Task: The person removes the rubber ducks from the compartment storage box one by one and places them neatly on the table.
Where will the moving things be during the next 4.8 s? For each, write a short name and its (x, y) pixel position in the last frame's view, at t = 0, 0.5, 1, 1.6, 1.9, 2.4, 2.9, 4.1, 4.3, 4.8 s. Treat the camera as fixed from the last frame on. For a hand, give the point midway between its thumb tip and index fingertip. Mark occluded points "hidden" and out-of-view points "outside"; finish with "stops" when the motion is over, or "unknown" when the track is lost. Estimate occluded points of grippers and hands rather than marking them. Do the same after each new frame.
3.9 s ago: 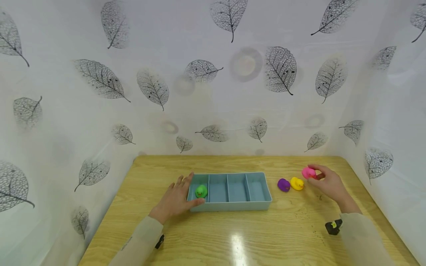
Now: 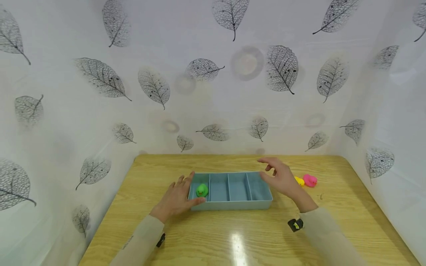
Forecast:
right hand: (258, 168) (233, 176) (213, 182) (201, 187) (199, 190) (199, 190) (201, 191) (199, 189) (199, 186) (201, 184)

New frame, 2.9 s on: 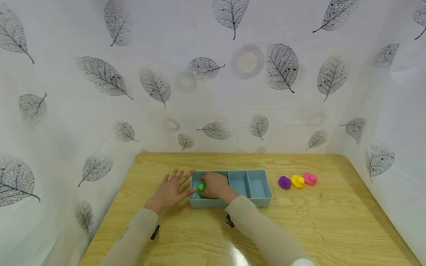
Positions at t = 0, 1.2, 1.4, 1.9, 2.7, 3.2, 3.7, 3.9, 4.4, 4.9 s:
green rubber duck: (202, 188) (201, 185) (201, 183) (204, 181) (220, 175) (234, 174) (251, 171) (259, 170) (277, 170) (296, 171)
right hand: (201, 189) (199, 187) (200, 184) (201, 182) (218, 175) (232, 174) (250, 172) (257, 171) (275, 170) (295, 170)

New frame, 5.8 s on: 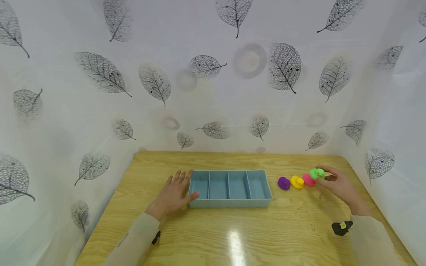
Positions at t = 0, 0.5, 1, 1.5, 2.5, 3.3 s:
green rubber duck: (317, 174) (323, 175) stops
right hand: (316, 173) (321, 175) (324, 176) stops

